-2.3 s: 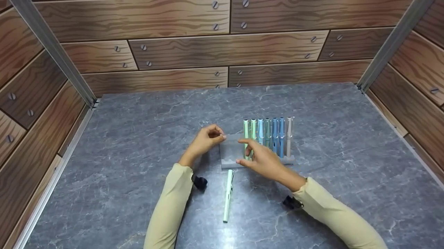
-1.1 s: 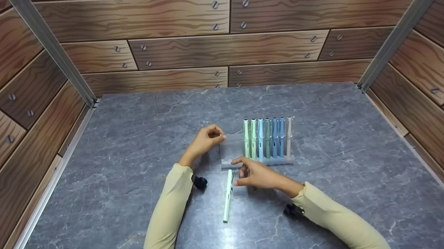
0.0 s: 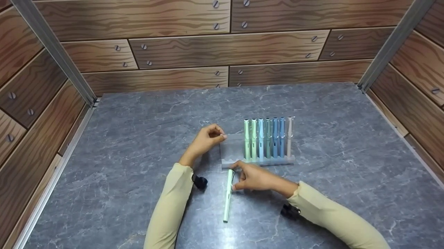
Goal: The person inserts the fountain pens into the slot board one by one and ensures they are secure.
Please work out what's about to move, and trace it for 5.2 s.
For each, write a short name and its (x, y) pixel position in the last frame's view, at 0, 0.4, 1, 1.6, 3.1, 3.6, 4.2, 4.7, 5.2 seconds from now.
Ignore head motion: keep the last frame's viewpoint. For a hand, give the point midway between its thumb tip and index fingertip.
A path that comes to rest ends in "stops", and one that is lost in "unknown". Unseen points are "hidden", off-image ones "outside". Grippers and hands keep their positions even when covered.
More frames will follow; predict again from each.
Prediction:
pale mint green fountain pen: (228, 195) (228, 195) (228, 195) (229, 195) (230, 194) (231, 192) (234, 189) (238, 185) (240, 175)
right hand: (237, 181) (237, 181) (237, 181) (238, 181) (238, 178) (237, 177) (238, 173) (241, 170) (244, 160)

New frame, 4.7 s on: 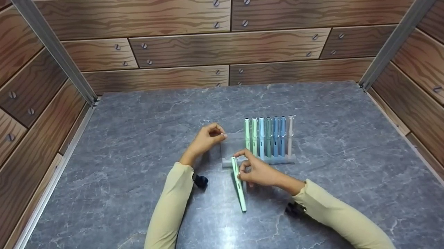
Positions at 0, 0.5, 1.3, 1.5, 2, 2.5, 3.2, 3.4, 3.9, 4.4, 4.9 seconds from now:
pale mint green fountain pen: (239, 184) (241, 174) (242, 160) (242, 156) (242, 146) (242, 141) stops
right hand: (241, 169) (245, 159) (247, 148) (247, 145) (249, 136) (250, 131) (250, 129) (250, 130) stops

